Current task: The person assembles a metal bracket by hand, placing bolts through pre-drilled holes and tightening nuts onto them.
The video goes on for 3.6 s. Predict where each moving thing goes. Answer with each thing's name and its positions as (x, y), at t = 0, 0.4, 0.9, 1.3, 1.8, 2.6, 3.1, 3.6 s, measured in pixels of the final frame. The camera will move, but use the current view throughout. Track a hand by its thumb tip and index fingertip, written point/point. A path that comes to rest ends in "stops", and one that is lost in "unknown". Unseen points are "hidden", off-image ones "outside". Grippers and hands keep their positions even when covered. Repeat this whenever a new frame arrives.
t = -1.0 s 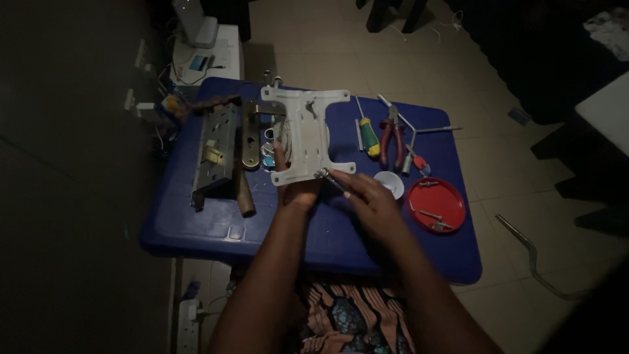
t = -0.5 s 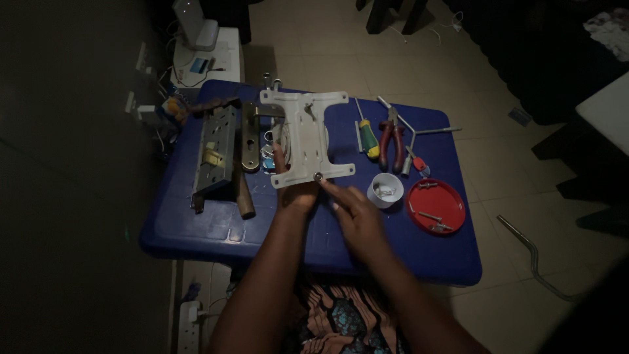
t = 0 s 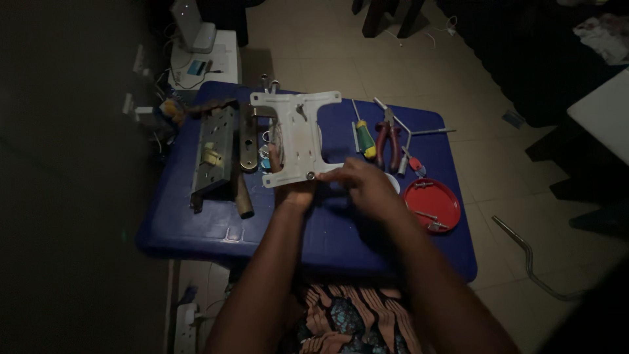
small silver wrench: (322, 178) (319, 174) (336, 166) (331, 186) (329, 190) (323, 177) (325, 177) (337, 185)
right hand: (354, 187)/(323, 178) (333, 161)/(318, 171) (357, 173)/(334, 161) (342, 199)/(329, 178) (339, 203)/(327, 184) (341, 169)/(325, 174) (349, 174)/(324, 172) (346, 201)/(331, 174)

